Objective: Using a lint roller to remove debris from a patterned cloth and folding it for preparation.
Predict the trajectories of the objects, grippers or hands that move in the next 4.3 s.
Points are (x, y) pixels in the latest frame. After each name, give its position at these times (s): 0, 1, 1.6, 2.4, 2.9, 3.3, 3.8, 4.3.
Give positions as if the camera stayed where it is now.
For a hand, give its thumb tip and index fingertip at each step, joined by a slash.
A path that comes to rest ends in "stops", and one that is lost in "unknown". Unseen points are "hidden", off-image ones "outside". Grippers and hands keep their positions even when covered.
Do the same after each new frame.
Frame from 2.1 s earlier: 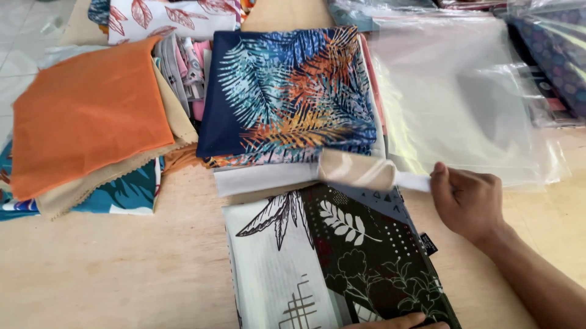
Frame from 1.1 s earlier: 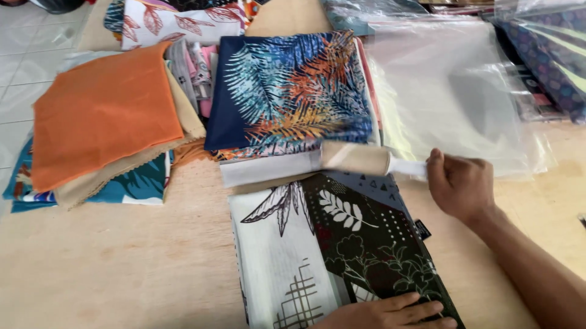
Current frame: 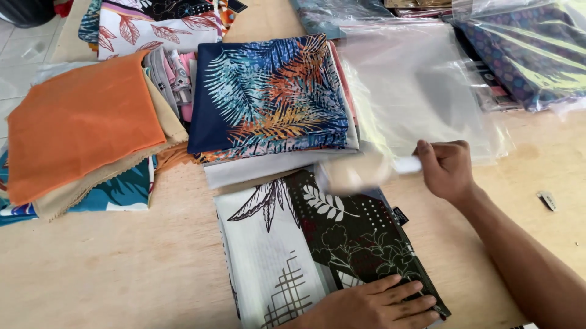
lint roller with white handle: (368, 170) (378, 184) (417, 203) (408, 256) (369, 242) (397, 275) (376, 240) (388, 251)
left hand: (402, 322)/(432, 318) (319, 176)/(346, 155) (331, 180)/(350, 162) stops
right hand: (419, 144)/(420, 173) (438, 163)/(454, 193) (465, 153)/(457, 176) (418, 191)/(439, 213) (411, 197)/(420, 217) (406, 215)/(422, 233) (420, 200)/(433, 221) (422, 204)/(431, 223)

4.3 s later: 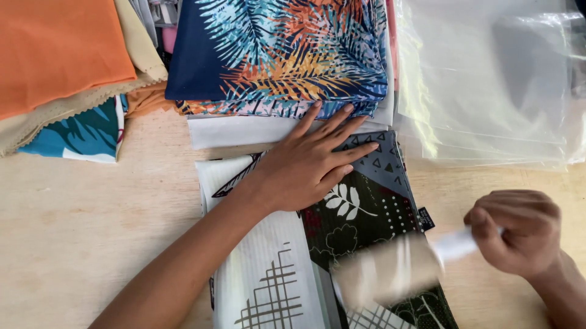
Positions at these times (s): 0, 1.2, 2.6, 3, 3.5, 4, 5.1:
lint roller with white handle: (405, 265) (421, 232) (430, 248) (427, 250) (420, 243) (440, 279) (405, 224)
right hand: (467, 220)/(470, 242) (485, 197)/(485, 223) (487, 197)/(491, 222) (486, 196)/(489, 218) (477, 198)/(483, 222) (480, 199)/(503, 231) (479, 188)/(484, 219)

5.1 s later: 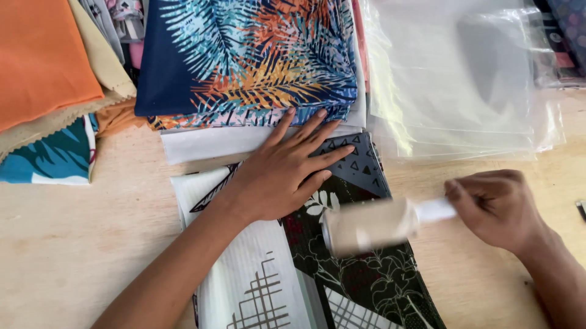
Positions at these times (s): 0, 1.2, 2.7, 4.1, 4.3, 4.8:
lint roller with white handle: (386, 223) (435, 296) (409, 186) (397, 255) (413, 256) (438, 286)
right hand: (453, 182)/(462, 212) (498, 223)/(489, 232) (481, 160)/(501, 193) (449, 192)/(476, 218) (459, 193)/(484, 221) (472, 206)/(478, 228)

